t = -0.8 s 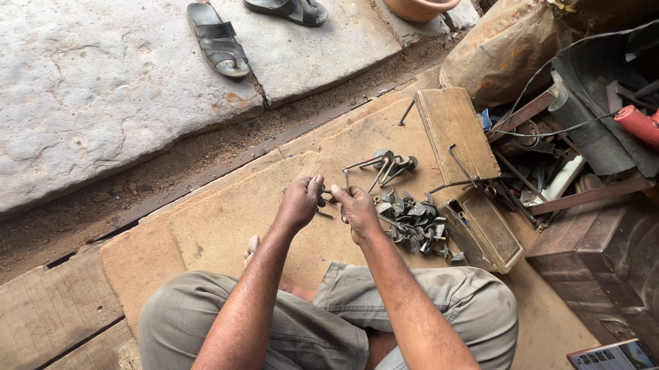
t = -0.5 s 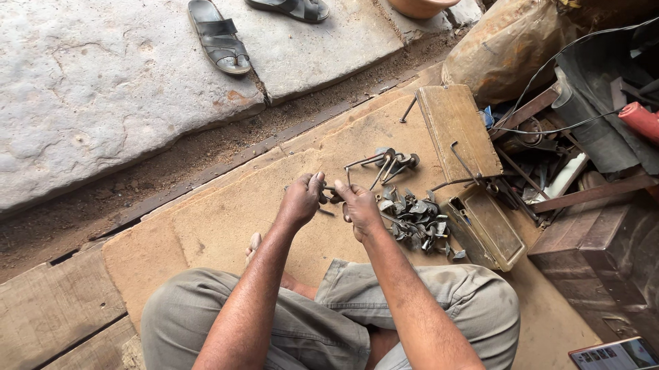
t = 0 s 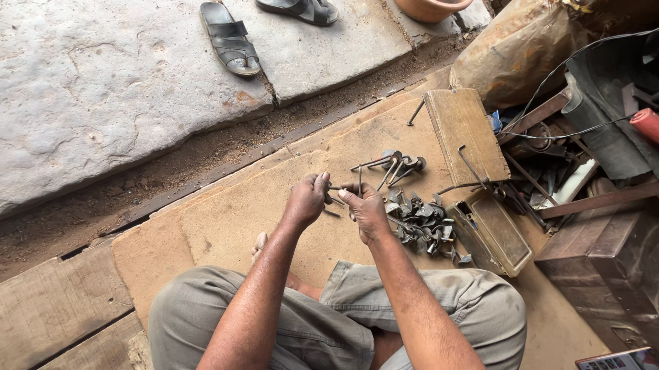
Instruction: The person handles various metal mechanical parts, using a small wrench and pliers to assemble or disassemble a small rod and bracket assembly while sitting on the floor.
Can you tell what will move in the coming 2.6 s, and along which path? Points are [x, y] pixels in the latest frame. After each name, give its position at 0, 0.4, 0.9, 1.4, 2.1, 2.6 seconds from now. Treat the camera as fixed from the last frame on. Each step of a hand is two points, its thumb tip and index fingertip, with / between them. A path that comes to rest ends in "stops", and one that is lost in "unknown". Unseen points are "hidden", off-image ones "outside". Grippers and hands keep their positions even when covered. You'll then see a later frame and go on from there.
metal rod and bracket assembly: [328, 192] [327, 190] [328, 195] [316, 191] [313, 202] [315, 206]
small silver wrench: [360, 182] [354, 179] [347, 179] [373, 199] [355, 196] [334, 230]
left hand: [326, 174]/[327, 188] [325, 170]/[329, 186] [325, 175]/[328, 181] [310, 170]/[318, 181] [304, 186]/[312, 197] [311, 192]/[319, 194]
right hand: [340, 192]/[343, 190] [340, 187]/[339, 186] [332, 188]/[335, 190] [364, 182]/[365, 184] [365, 206]/[362, 199] [347, 238]/[340, 234]

